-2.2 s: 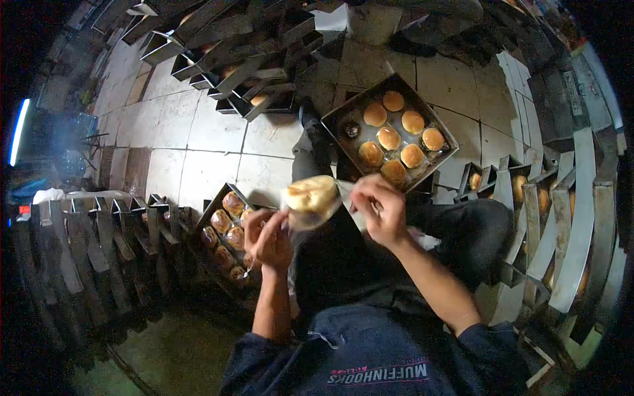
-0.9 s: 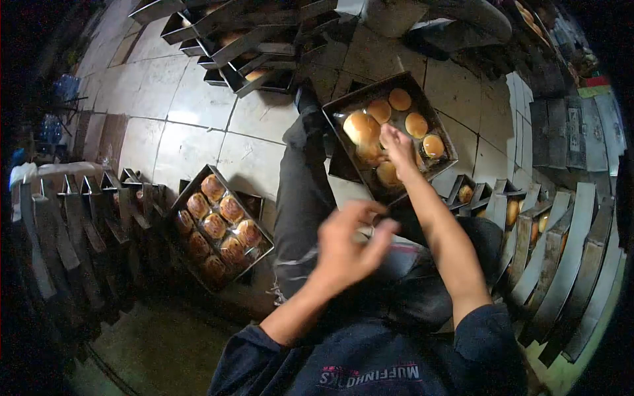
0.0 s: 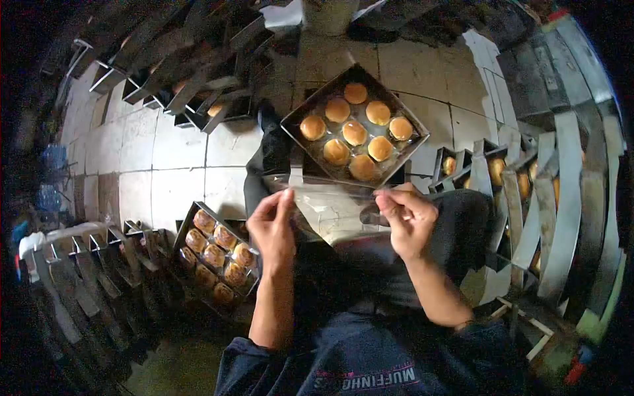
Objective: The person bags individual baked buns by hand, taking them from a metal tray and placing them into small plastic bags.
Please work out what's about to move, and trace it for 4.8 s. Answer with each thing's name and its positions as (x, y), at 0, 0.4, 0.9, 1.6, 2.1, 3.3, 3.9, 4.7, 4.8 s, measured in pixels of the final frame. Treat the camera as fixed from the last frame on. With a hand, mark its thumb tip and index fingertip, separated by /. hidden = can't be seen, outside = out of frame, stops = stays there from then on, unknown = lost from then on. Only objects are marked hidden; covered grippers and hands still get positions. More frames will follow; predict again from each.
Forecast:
round golden bun: (337, 109) (331, 107) (350, 123) (284, 203) (249, 196) (288, 192) (284, 226) (331, 112) (331, 112)
clear plastic bag: (334, 206) (338, 245) (320, 197) (282, 183) (255, 196) (293, 191) (280, 225) (331, 113) (331, 113)
clear plastic bag: hidden hidden hidden hidden hidden hidden hidden (369, 238) (387, 243)
left hand: (286, 193)/(289, 194) (248, 186)/(249, 188) (247, 178)/(249, 179) (266, 247)/(294, 202) (213, 249)/(250, 205) (226, 215)/(231, 220) (229, 234)/(236, 235) (373, 245)/(361, 231) (368, 246)/(360, 229)
right hand: (378, 201)/(379, 192) (324, 116)/(340, 105) (359, 118)/(353, 116) (332, 300)/(314, 279) (374, 386)/(374, 385) (297, 165)/(307, 180) (288, 245)/(275, 215) (382, 239)/(381, 235) (412, 206)/(414, 202)

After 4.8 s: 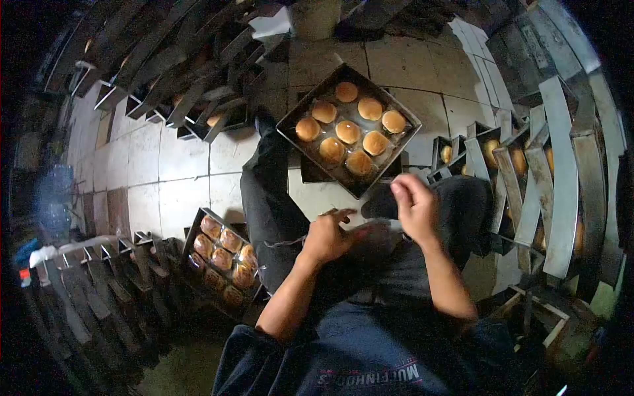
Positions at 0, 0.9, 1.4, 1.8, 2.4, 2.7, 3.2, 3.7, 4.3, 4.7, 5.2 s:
round golden bun: (369, 108) (368, 110) (335, 176) (298, 183) (259, 198) (310, 222) (277, 214) (286, 207) (283, 217) (364, 111) (364, 111)
clear plastic bag: (376, 226) (316, 223) (317, 177) (302, 178) (268, 209) (307, 230) (283, 214) (291, 206) (282, 218) (364, 112) (364, 112)
left hand: (359, 231)/(351, 216) (244, 175)/(243, 183) (269, 173)/(269, 172) (313, 217)/(296, 180) (220, 225)/(252, 192) (271, 240)/(308, 216) (239, 236)/(235, 233) (237, 222)/(242, 226) (220, 210)/(231, 210) (216, 228)/(222, 230) (127, 340)/(136, 322)
right hand: (396, 187)/(397, 183) (359, 114)/(368, 103) (353, 174)/(345, 154) (324, 248)/(301, 218) (347, 363)/(345, 354) (321, 266)/(318, 255) (302, 211)/(304, 205) (296, 174)/(305, 189) (283, 233)/(270, 195) (387, 116)/(390, 112) (259, 303)/(253, 281)

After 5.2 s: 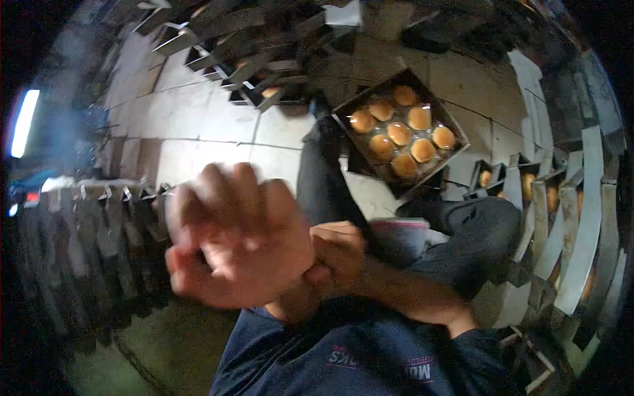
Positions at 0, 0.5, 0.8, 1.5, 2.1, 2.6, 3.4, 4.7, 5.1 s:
round golden bun: (404, 95) (404, 95) (404, 95) (404, 95) (401, 92) (404, 102) (320, 173) (321, 189) (323, 190)
clear plastic bag: hidden hidden (394, 225) (400, 192) (345, 160) (342, 127) (321, 187) (321, 200) (325, 192)
left hand: (166, 268)/(192, 246) (343, 133)/(325, 106) (387, 220)/(386, 205) (364, 176)/(367, 176) (304, 147)/(296, 154) (304, 133)/(306, 137) (282, 187)/(318, 153) (295, 207)/(291, 202) (289, 205)/(291, 211)
right hand: (308, 267)/(303, 245) (360, 231)/(349, 217) (407, 225)/(405, 222) (440, 182)/(439, 175) (393, 97)/(399, 96) (424, 103)/(416, 102) (369, 287)/(363, 278) (351, 195)/(356, 193) (362, 176)/(367, 194)

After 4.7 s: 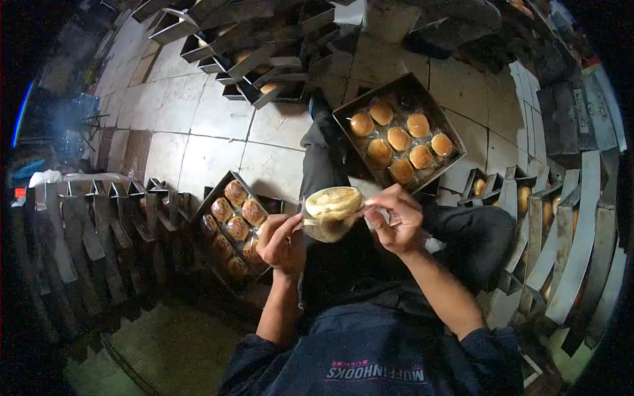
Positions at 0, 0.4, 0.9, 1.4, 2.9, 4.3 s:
round golden bun: (334, 203) (333, 203) (337, 215) (409, 113) (409, 113) hidden
clear plastic bag: (332, 214) (334, 204) (330, 215) (408, 114) (408, 114) hidden
left hand: (302, 219)/(299, 215) (295, 217)/(297, 222) (286, 199)/(299, 206) (310, 180)/(313, 188) unknown
right hand: (365, 211)/(370, 208) (374, 189)/(377, 208) (342, 233)/(336, 192) (439, 124)/(447, 127) unknown

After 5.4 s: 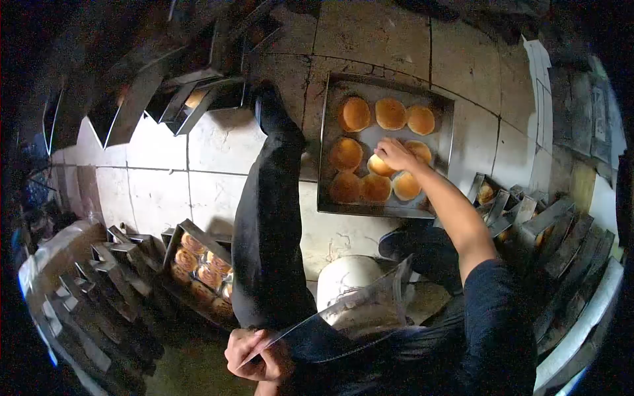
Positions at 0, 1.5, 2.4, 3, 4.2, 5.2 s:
round golden bun: (382, 162) (386, 341) (315, 292) (354, 335) (299, 308) (390, 157)
clear plastic bag: (342, 315) (339, 249) (304, 254) (344, 304) (298, 298) (390, 158)
left hand: (260, 334)/(258, 332) outside outside outside outside (397, 351)/(389, 336)
right hand: (375, 149)/(381, 152) outside outside outside outside (414, 354)/(413, 349)

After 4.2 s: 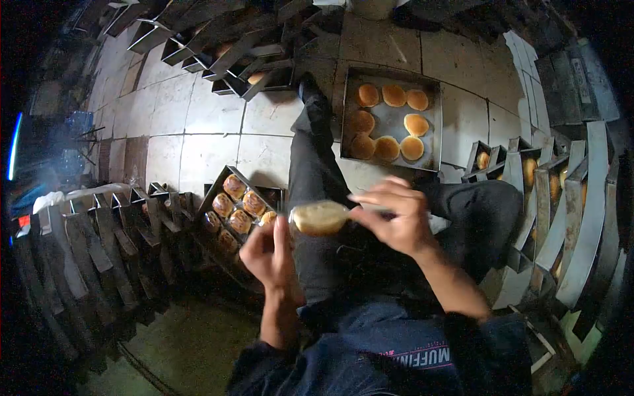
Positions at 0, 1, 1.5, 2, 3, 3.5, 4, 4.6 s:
round golden bun: (319, 218) (394, 124) stops
round golden bun: (362, 122) (362, 122) (362, 122) (360, 121) (396, 208) (355, 199) (369, 217) (313, 181)
clear plastic bag: (319, 219) (394, 125) stops
clear plastic bag: hidden (407, 214) (360, 158) (350, 158) (378, 166) (348, 209) (361, 223) (317, 188)
left hand: (282, 219)/(286, 227) (404, 219)/(395, 204) (312, 155)/(313, 156) (304, 154)/(300, 157) (359, 195)/(351, 134) (301, 209)/(331, 172) (317, 215)/(341, 193) (287, 207)/(287, 193)
right hand: (360, 212)/(360, 195) (420, 217)/(418, 212) (415, 152)/(407, 155) (356, 110)/(363, 109) (391, 258)/(386, 227) (370, 286)/(369, 277) (389, 248)/(396, 232) (361, 186)/(362, 182)

